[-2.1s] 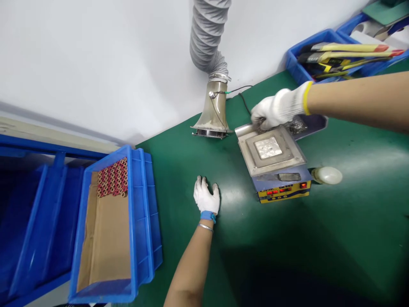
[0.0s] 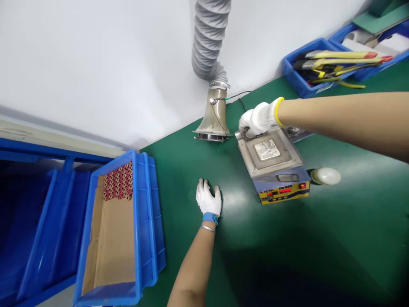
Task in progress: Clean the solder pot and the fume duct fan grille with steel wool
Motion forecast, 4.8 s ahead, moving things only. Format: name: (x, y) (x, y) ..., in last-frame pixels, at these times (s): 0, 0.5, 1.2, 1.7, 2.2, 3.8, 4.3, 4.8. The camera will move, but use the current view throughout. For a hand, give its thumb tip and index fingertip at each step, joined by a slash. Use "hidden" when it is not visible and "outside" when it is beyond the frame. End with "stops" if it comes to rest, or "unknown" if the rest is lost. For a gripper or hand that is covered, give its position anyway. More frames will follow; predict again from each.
steel wool wad: (245, 132) (285, 132) (288, 132) (282, 128) (295, 148) hidden hidden hidden
left hand: (215, 186)/(206, 179) (215, 185)/(206, 179) (214, 184)/(205, 178) (214, 185)/(205, 178) (214, 184)/(205, 178) (216, 184)/(208, 177) (203, 203)/(195, 197) (204, 202)/(195, 198)
right hand: (255, 132)/(250, 132) (282, 136)/(284, 129) (285, 140)/(292, 136) (282, 137)/(288, 130) (289, 149)/(295, 144) unknown

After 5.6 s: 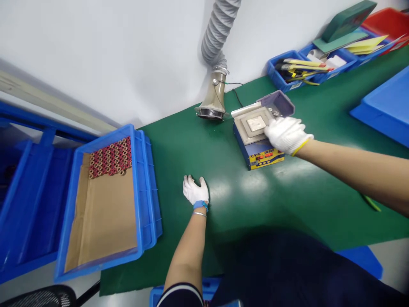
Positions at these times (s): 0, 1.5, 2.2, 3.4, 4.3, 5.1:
left hand: (199, 180)/(190, 176) (200, 179)/(189, 176) (199, 179)/(189, 176) (222, 186)/(210, 179) (236, 143)/(235, 135) (237, 142)/(237, 140)

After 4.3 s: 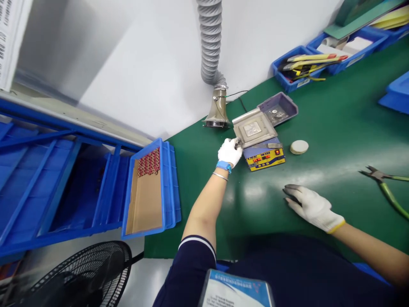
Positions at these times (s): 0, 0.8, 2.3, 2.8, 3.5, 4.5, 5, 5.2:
steel wool wad: (238, 144) (240, 148) (241, 142) (242, 142) (243, 144) (237, 131) (236, 129) (238, 136)
left hand: (238, 147)/(238, 139) (240, 146)/(241, 144) (241, 140)/(242, 140) (242, 141)/(242, 141) (243, 141)/(243, 141) (240, 133)/(240, 133) stops
right hand: (287, 198)/(284, 189) (290, 200)/(288, 193) (293, 200)/(289, 195) (292, 200)/(291, 193) stops

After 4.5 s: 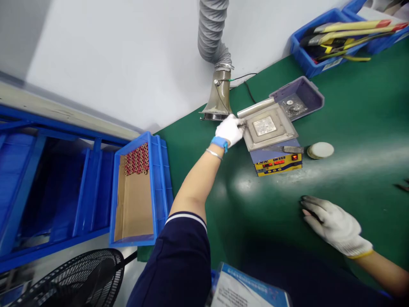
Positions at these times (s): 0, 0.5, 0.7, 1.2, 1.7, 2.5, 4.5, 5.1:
steel wool wad: (242, 126) (241, 124) (243, 132) (243, 127) (245, 134) (246, 131) (246, 124) (245, 131)
left hand: (245, 130)/(245, 129) (244, 128)/(244, 127) (243, 131)/(245, 130) (244, 132)/(245, 131) (247, 136)/(248, 135) (247, 135)/(249, 134) (249, 130)/(245, 119) (243, 136)/(241, 127)

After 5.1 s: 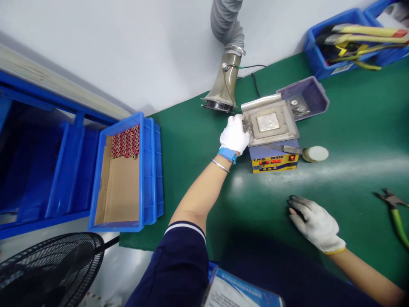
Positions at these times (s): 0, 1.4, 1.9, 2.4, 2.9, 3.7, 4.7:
steel wool wad: (246, 125) (245, 138) (244, 122) (247, 129) (252, 141) (254, 143) (257, 165)
left hand: (243, 131)/(242, 121) (240, 136)/(248, 132) (239, 128)/(246, 123) (241, 133)/(249, 128) (245, 137)/(253, 134) (247, 140)/(254, 137) (255, 170)/(257, 156)

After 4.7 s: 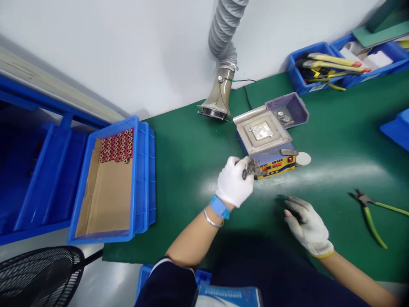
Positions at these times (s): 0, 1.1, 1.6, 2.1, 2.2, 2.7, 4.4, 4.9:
steel wool wad: (251, 168) (288, 172) (284, 175) (292, 171) (276, 158) (254, 150) (280, 144) (304, 171)
left hand: (249, 173)/(250, 160) (267, 172)/(252, 163) (260, 171)/(250, 163) (234, 183)/(222, 172) (215, 188)/(203, 179) (213, 191)/(204, 182) stops
right hand: (287, 212)/(287, 203) (283, 172)/(285, 168) (278, 175)/(280, 171) (284, 171)/(291, 161) (269, 161)/(273, 151) (252, 154)/(254, 151) (271, 146)/(274, 144) (296, 173)/(296, 164)

